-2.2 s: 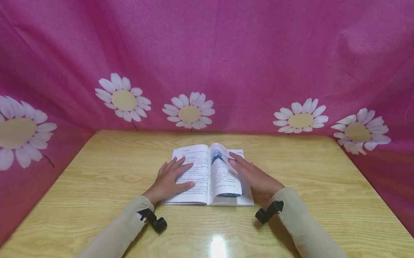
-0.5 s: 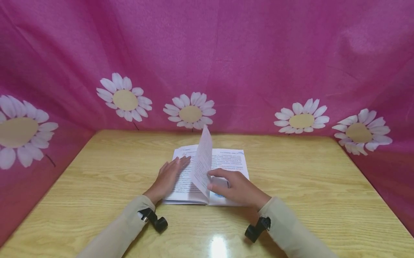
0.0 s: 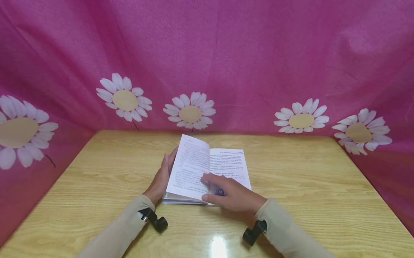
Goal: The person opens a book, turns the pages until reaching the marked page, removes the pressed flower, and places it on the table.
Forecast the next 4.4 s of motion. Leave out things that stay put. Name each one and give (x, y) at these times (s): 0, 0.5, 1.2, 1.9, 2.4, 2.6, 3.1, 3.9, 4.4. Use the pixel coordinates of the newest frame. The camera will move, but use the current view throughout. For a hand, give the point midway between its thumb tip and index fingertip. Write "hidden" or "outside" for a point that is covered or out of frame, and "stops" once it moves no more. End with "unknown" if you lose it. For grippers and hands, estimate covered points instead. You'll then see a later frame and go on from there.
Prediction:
left hand: (178, 149) (193, 161) (197, 171) stops
right hand: (205, 185) (203, 189) (220, 185) (231, 183) (231, 170) (231, 167) (228, 164) (212, 171) (204, 181)

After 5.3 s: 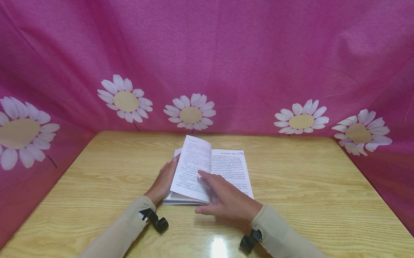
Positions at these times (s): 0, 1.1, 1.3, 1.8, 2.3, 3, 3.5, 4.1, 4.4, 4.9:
left hand: (183, 153) (191, 158) (193, 162) (193, 163) unknown
right hand: (200, 188) (198, 200) (199, 199) (219, 185) (229, 186) (227, 175) (228, 170) (221, 169) (216, 173) (205, 184)

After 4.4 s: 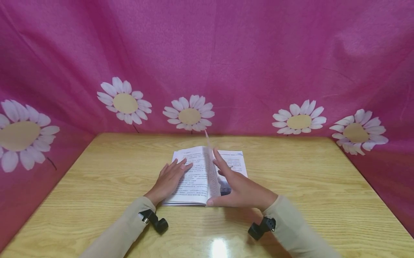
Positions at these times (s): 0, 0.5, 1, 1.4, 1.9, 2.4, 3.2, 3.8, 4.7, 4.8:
right hand: (214, 173) (204, 184) (198, 192) (194, 195) (193, 195) (197, 188) (237, 178) (233, 182) (232, 176) (233, 176)

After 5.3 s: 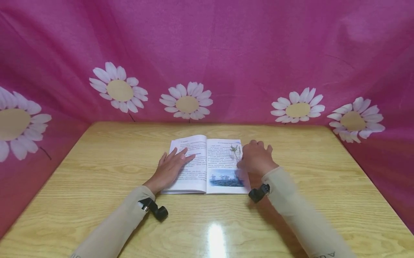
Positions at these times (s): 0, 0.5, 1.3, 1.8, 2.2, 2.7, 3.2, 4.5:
small pressed flower: (234, 150) (258, 151) (264, 156) stops
left hand: (193, 154) (194, 154) (194, 155) (195, 155) (197, 160) (193, 154) (184, 144) (193, 128)
right hand: (243, 163) (265, 164) (269, 167) (267, 165) (249, 155) (234, 163) (237, 163) (267, 156)

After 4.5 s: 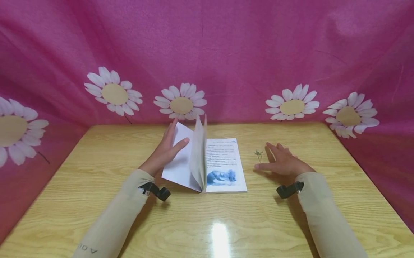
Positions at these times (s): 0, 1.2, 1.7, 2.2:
red-covered paperback book: (205, 163) (222, 163) stops
left hand: (187, 128) (221, 148) (226, 164) (226, 166)

